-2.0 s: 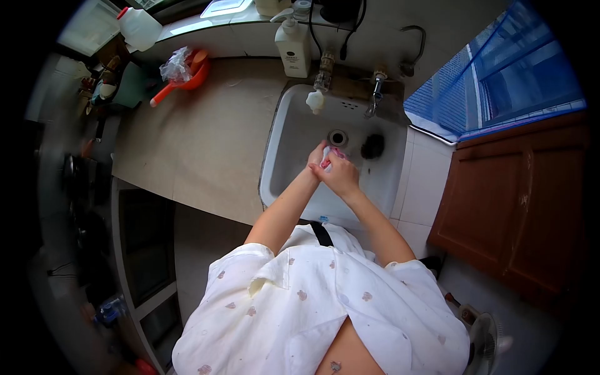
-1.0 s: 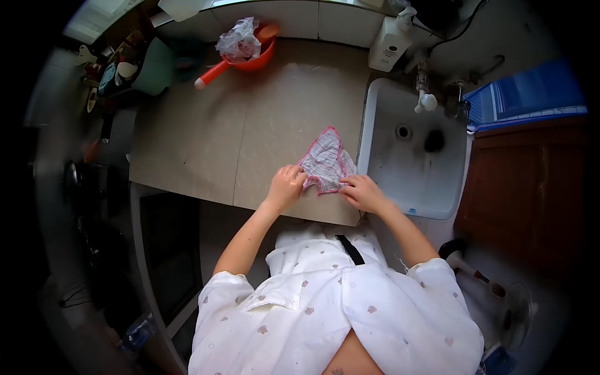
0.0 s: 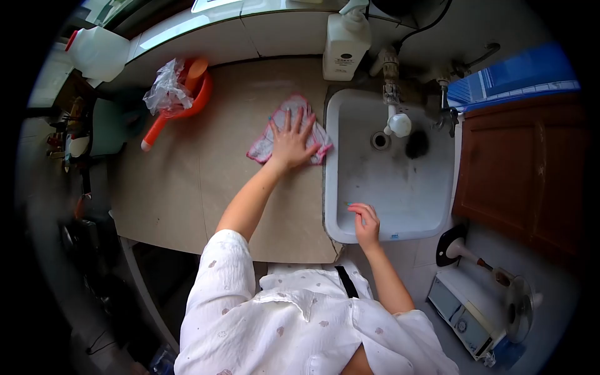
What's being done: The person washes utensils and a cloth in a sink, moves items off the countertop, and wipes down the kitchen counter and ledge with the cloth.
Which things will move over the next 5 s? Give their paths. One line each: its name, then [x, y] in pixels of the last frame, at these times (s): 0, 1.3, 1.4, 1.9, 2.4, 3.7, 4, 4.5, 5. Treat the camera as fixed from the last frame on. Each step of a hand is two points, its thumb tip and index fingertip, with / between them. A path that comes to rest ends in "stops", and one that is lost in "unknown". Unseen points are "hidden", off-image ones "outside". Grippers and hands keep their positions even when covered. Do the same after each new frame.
white cloth with pink trim: [291, 133] [179, 212] [179, 212] [180, 214] [180, 218] hidden hidden hidden hidden
orange water scoop with plastic bag: [182, 92] [182, 92] [182, 92] [178, 95] [220, 159] outside outside outside outside
left hand: [317, 145]/[311, 116] [192, 218]/[178, 198] [193, 218]/[178, 198] [193, 218]/[179, 198] [193, 218]/[178, 201] outside outside outside outside
right hand: [357, 214]/[350, 210] [154, 161]/[156, 162] [148, 150]/[153, 153] [157, 149]/[161, 151] [221, 249]/[223, 240] outside outside outside outside

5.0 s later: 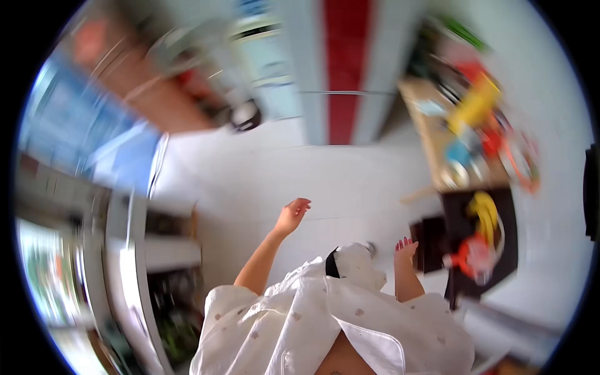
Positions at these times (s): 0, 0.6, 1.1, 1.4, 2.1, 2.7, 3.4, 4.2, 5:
white cloth with pink trim: hidden [135, 321] [135, 321] [135, 321] [135, 321] [135, 321] [135, 321] [135, 321] [122, 288]
teal plastic holder: [114, 329] [114, 329] [114, 329] [114, 329] [114, 329] [112, 323] [121, 220] [133, 215] [133, 215]
left hand: [301, 207]/[306, 202] [162, 303]/[161, 299] [135, 315]/[134, 315] [135, 332]/[135, 333] [117, 331]/[116, 331] [111, 326]/[109, 325] [117, 224]/[115, 224] [109, 264]/[106, 262] [123, 297]/[117, 293]
right hand: [416, 241]/[407, 237] [157, 246]/[156, 249] [126, 274]/[129, 276] [128, 298]/[131, 298] [127, 306]/[129, 306] [122, 302]/[124, 302] [118, 223]/[118, 222] [119, 244]/[118, 244] [122, 303]/[118, 294]

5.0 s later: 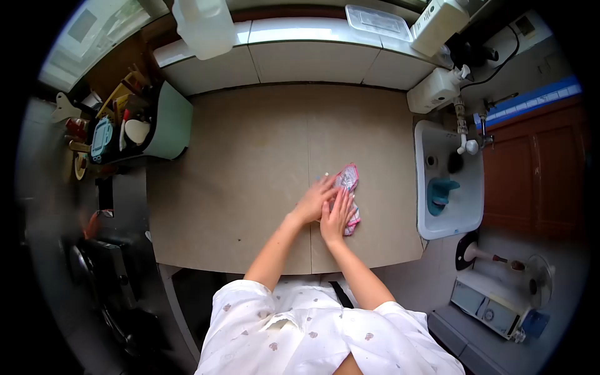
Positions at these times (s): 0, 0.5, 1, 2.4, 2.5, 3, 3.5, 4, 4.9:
white cloth with pink trim: [346, 198] [388, 156] [365, 197] [321, 109] [301, 126] [391, 77] [397, 68] [391, 66] [306, 74]
left hand: [327, 201]/[333, 182] [287, 172]/[280, 154] stops
right hand: [316, 205]/[335, 189] [371, 140]/[392, 132] [357, 216]/[359, 192] [312, 103]/[325, 90] [304, 122]/[309, 105] [399, 70]/[405, 76] [405, 64]/[414, 70] [397, 58]/[408, 63] [328, 81]/[320, 71]

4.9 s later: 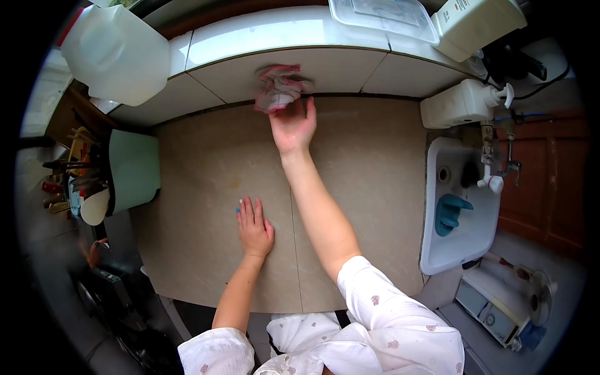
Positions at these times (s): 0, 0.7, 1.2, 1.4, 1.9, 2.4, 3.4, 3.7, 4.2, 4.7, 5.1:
white cloth with pink trim: [280, 88] [268, 154] [370, 147] [293, 139] [350, 162] [212, 173] [281, 198] [204, 194] [196, 212] [322, 123] [206, 156]
left hand: [263, 221]/[255, 200] [263, 221]/[254, 200] [261, 221]/[253, 201] [262, 221]/[253, 201] [254, 227]/[246, 208] [191, 241]/[178, 224] [192, 241]/[179, 224] [192, 239]/[179, 224] [220, 207]/[192, 193] [342, 140]/[341, 111] [220, 144]/[203, 132]
right hand: [309, 100]/[297, 86] [265, 140]/[282, 112] [370, 136]/[382, 122] [275, 140]/[288, 115] [346, 160]/[359, 141] [207, 173]/[208, 152] [282, 196]/[291, 173] [200, 197]/[202, 175] [307, 189]/[331, 176] [306, 189]/[331, 177] unknown

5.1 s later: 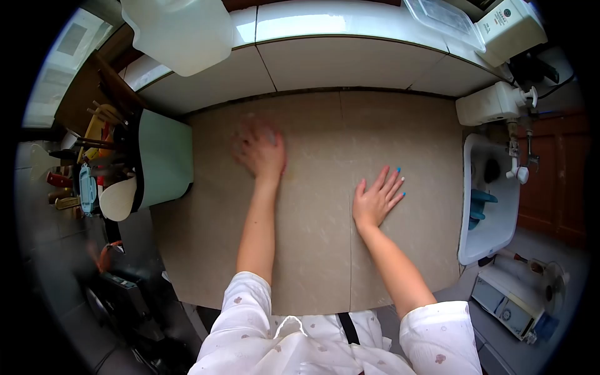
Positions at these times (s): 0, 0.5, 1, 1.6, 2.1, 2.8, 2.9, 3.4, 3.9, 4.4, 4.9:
white cloth with pink trim: [260, 143] [260, 134] [255, 71] [304, 54] [339, 50] [287, 73] [282, 77] stops
translucent jug with red cap: [180, 33] [180, 33] [180, 33] [180, 33] [180, 33] [180, 33] [180, 33] [182, 9] [169, 3] [470, 190] [488, 206]
left hand: [272, 132]/[254, 118] [243, 125]/[228, 111] [256, 63]/[218, 76] [323, 40]/[279, 46] [352, 59]/[365, 41] [290, 106]/[295, 88] [284, 119]/[288, 105] outside/[115, 17] outside [512, 251]/[534, 237] [500, 231]/[502, 220]

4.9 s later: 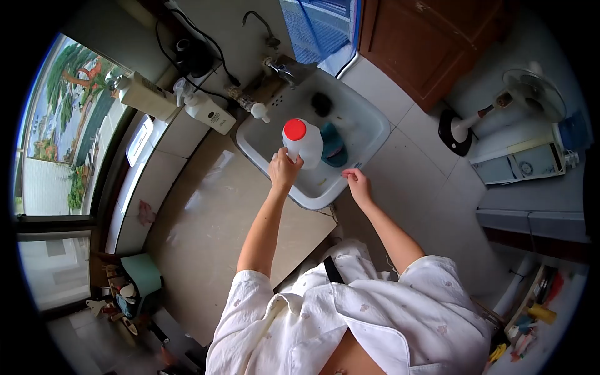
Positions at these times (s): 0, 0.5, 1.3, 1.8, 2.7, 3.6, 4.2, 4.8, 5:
clear rectangular plastic lid: [140, 138] [140, 138] [140, 138] [140, 138] [196, 189] [390, 255] [472, 342] [488, 355] [494, 349]
left hand: [297, 158]/[286, 152] [302, 164]/[293, 160] [296, 170]/[282, 166] [154, 159]/[156, 161] [199, 209]/[199, 213] [363, 250]/[363, 250] [473, 330]/[471, 327] [485, 349]/[483, 348] [491, 344]/[490, 344]

